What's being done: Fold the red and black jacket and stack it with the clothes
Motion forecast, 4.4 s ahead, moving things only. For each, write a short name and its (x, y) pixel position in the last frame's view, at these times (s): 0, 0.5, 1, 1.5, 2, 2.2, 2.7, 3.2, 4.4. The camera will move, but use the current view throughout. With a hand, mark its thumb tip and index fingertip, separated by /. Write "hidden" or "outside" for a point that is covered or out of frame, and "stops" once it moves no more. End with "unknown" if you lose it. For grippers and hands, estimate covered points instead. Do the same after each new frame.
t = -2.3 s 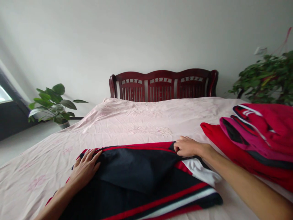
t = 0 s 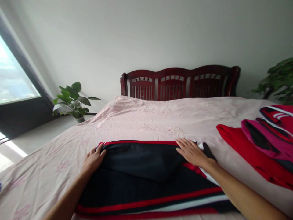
red and black jacket: (146, 176) (145, 175) (145, 173) (143, 174) (142, 175) (141, 175) (138, 176) (138, 173) (143, 174)
left hand: (104, 149)/(102, 144) (120, 156)/(119, 146) (124, 164)/(123, 153) (123, 164)/(123, 154) (121, 163)/(123, 154) (125, 164)/(128, 156) (165, 195)/(170, 179) (165, 196)/(170, 181) unknown
right hand: (178, 150)/(174, 144) (156, 154)/(156, 142) (171, 167)/(172, 154) (181, 174)/(183, 161) (186, 172)/(189, 161) (191, 172)/(192, 161) (184, 152)/(187, 144) (189, 146)/(195, 140) (166, 170)/(166, 158)

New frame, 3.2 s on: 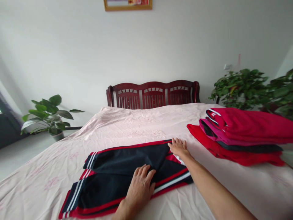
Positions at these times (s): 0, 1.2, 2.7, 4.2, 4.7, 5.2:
red and black jacket: (130, 173) (135, 172) (135, 172) (137, 173) (153, 167) (156, 168)
right hand: (169, 143)/(173, 138) (153, 164)/(152, 155) (154, 164)/(153, 155) (113, 160)/(116, 148) (139, 141)/(131, 147) unknown

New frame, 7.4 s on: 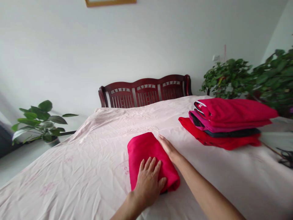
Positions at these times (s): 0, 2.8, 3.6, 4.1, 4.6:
red and black jacket: (150, 160) (146, 178) (204, 125) (229, 103) (228, 102)
left hand: (165, 178)/(163, 161) (118, 177)/(119, 170) unknown

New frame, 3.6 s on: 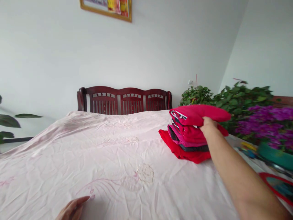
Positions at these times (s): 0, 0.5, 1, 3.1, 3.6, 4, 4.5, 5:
red and black jacket: (178, 140) (197, 121) stops

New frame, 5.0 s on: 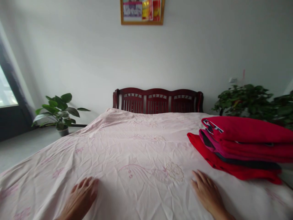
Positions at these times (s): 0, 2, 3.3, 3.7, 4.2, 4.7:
red and black jacket: (246, 130) (183, 147) (153, 177) (152, 179) (142, 180) (131, 181)
left hand: (95, 190)/(98, 179) (119, 171)/(122, 164) (123, 162)/(124, 152) (151, 191)/(153, 172) (99, 160)/(97, 158) (124, 166)/(126, 162)
right hand: (195, 181)/(193, 173) (181, 142)/(176, 132) (188, 158)/(187, 160) (189, 167)/(187, 167) stops

